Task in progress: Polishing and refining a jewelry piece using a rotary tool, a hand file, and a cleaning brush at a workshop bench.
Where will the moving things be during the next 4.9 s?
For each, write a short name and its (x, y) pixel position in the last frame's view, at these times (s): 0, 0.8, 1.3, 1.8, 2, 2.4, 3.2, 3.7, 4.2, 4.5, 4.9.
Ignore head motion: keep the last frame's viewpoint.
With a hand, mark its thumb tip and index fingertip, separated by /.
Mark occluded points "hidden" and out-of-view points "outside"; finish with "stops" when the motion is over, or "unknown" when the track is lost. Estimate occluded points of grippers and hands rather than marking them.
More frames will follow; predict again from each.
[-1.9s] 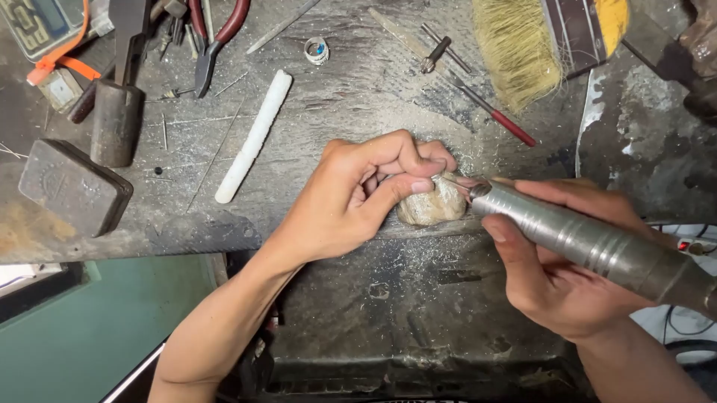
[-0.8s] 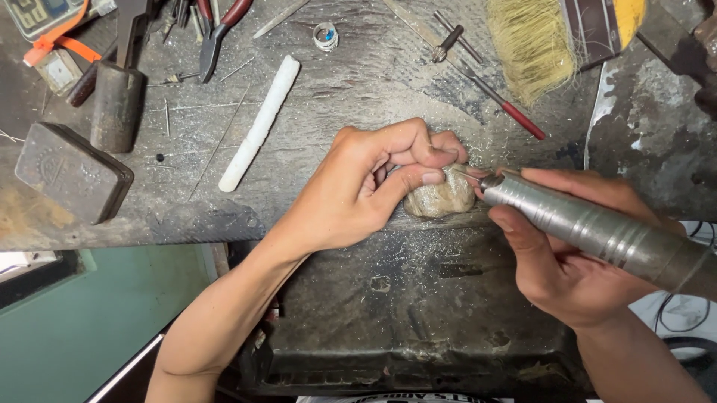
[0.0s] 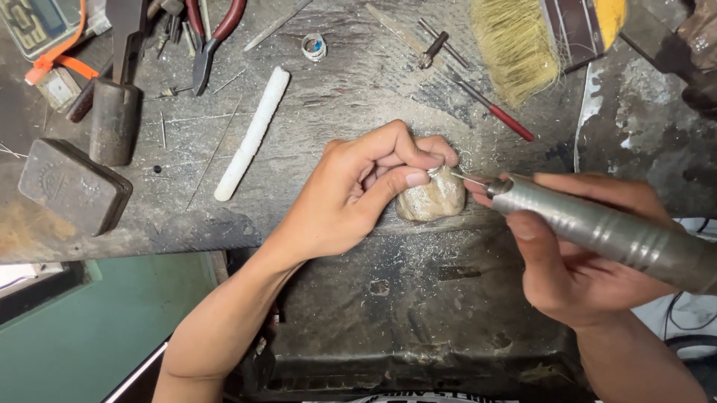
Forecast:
silver rotary tool handpiece: (599, 229) (621, 202) (597, 106) (361, 48) (367, 43) (637, 161) (598, 218) (588, 219) (585, 223) (582, 232) (582, 225)
plain silver ring: (436, 171) (433, 170) (427, 175) (417, 179) (418, 177) (427, 175) stops
left hand: (425, 173)/(419, 179) (423, 175)/(420, 178) (415, 181)/(410, 184) (406, 182)/(400, 190) (405, 184)/(402, 184) (415, 183)/(415, 186) (426, 177)/(415, 186) (429, 177)/(416, 187) (427, 177)/(417, 187) (422, 177)/(406, 187) (424, 178)/(415, 184)
right hand: (511, 208)/(546, 178) (553, 190)/(583, 151) (526, 114)/(532, 60) (296, 84)/(293, 62) (298, 79)/(294, 48) (589, 172)/(574, 128) (528, 208)/(571, 174) (510, 205)/(551, 176) (507, 213)/(549, 177) (487, 210)/(521, 180) (487, 206)/(521, 177)

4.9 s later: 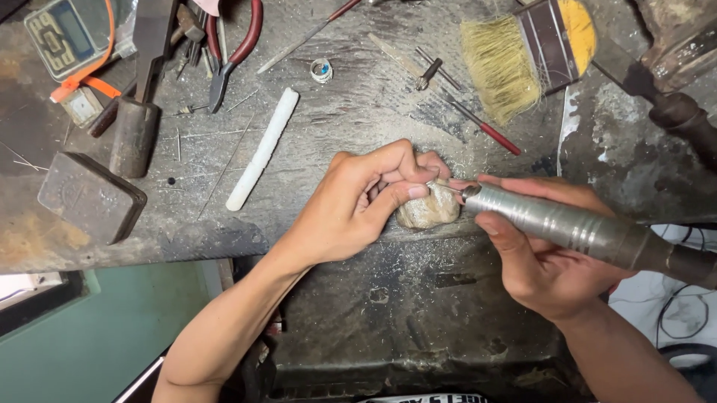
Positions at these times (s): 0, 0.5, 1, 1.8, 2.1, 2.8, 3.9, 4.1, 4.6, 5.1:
silver rotary tool handpiece: (566, 228) (564, 232) (566, 235) (561, 236) (560, 243) (570, 241) (567, 236) (568, 239) (598, 231) (607, 233)
left hand: (425, 188)/(417, 192) (426, 188)/(415, 195) (425, 186)/(406, 194) (424, 188)/(412, 194) (424, 188)/(409, 195) (425, 184)/(417, 194) (425, 183)/(412, 193) (424, 182)/(423, 188) (424, 188)/(431, 176) (424, 192)/(423, 160)
right hand: (481, 212)/(511, 187) (475, 214)/(507, 188) (487, 217)/(519, 187) (472, 221)/(498, 191) (464, 222)/(493, 191) (477, 223)/(509, 195) (478, 221)/(513, 184) (481, 225)/(515, 191) (528, 218)/(564, 180) (536, 216)/(571, 182)

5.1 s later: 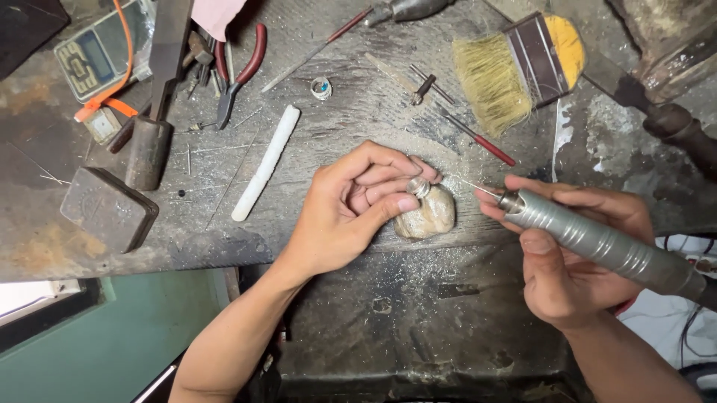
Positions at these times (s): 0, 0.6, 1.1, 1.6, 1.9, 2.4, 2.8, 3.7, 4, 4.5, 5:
silver rotary tool handpiece: (596, 243) (602, 238) (601, 236) (606, 246) (586, 250) (555, 278) (552, 278) (620, 208) (588, 225) (570, 234) (566, 236)
plain silver ring: (419, 188) (416, 184) (392, 171) (394, 175) (394, 175) (394, 175) (394, 175) (415, 180) (429, 193) stops
white wax stick: (267, 163) (267, 163) (267, 163) (267, 163) (279, 128) (396, 241) (393, 237) (256, 153) stops
left hand: (417, 203)/(415, 173) (412, 194)/(415, 167) (380, 191)/(401, 173) (318, 152)/(317, 147) (282, 141)/(266, 137) (411, 229)/(419, 217) (401, 223)/(412, 211) (412, 183)/(427, 166) (426, 198)/(435, 184) (425, 200)/(430, 195) (422, 196)/(418, 207)
right hand: (526, 227)/(560, 192) (535, 224)/(571, 194) (533, 223)/(570, 191) (535, 232)/(564, 200) (517, 244)/(543, 206) (485, 272)/(505, 236) (487, 271)/(502, 234) (579, 209)/(601, 175) (532, 224)/(548, 193) (511, 224)/(543, 198) (510, 228)/(547, 200)

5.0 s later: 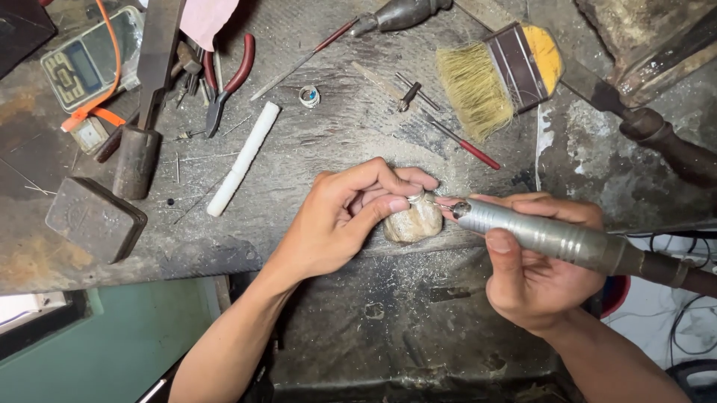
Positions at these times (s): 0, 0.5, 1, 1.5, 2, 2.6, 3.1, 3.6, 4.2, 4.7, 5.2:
silver rotary tool handpiece: (547, 236) (544, 240) (540, 251) (545, 238) (552, 245) (545, 244) (544, 246) (543, 247) stops
left hand: (408, 200)/(404, 211) (411, 204)/(417, 197) (411, 201)/(393, 212) (413, 202)/(395, 214) (409, 205)/(393, 216) (408, 201)/(400, 210) (408, 201)/(398, 213) (409, 200)/(396, 211) (409, 201)/(399, 212) stops
right hand: (493, 229)/(528, 202) (491, 233)/(521, 201) (467, 240)/(495, 207) (471, 229)/(495, 200) (487, 234)/(511, 204) (482, 230)/(505, 201) (478, 232)/(504, 204) (476, 232)/(503, 204) (476, 233)/(501, 206) (472, 232)/(499, 206) (468, 235)/(494, 205)

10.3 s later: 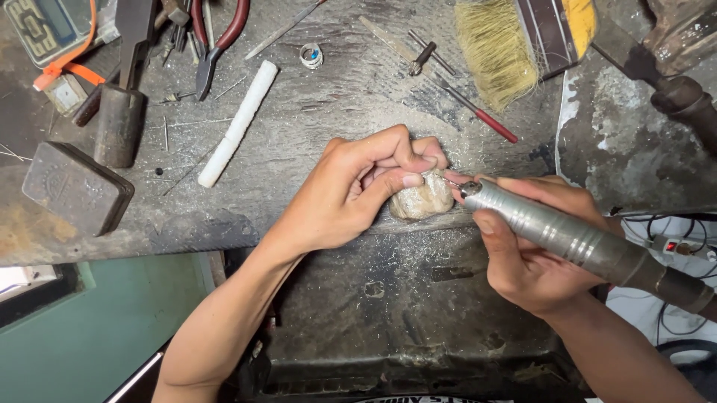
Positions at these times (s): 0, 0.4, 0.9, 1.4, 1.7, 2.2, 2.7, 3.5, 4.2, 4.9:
right hand: (483, 213)/(518, 182) (484, 214)/(514, 182) (486, 214)/(511, 184) (486, 212)/(515, 181) (483, 211)/(512, 182) (495, 215)/(533, 186) (486, 209)/(519, 181) (483, 213)/(520, 185) (478, 214)/(510, 181) (473, 212)/(504, 179)

